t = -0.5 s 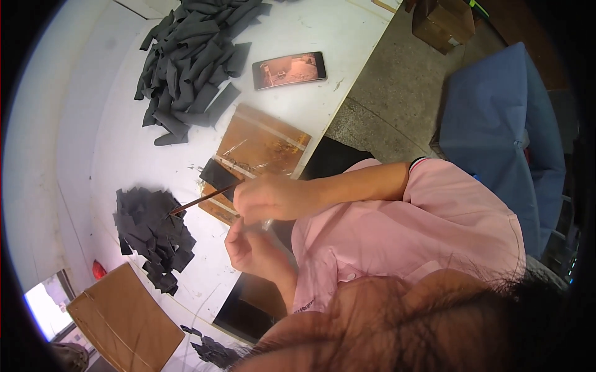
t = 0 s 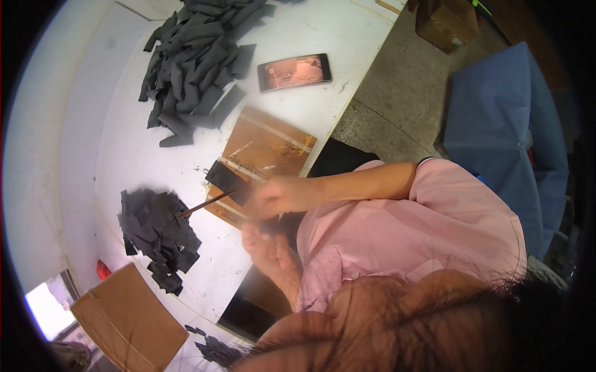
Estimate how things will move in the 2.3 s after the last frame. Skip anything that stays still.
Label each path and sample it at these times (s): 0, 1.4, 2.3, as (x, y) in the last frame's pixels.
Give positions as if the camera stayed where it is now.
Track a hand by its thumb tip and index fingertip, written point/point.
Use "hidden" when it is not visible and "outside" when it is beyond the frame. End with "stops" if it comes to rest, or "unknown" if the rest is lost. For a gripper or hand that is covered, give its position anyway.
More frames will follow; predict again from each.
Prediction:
black fabric piece: (228, 181) (215, 197) (214, 188)
left hand: (262, 236)/(252, 224) (199, 206)/(190, 197) (216, 187)/(207, 180)
right hand: (260, 218)/(268, 217) (210, 185)/(218, 178) (227, 193)/(234, 181)

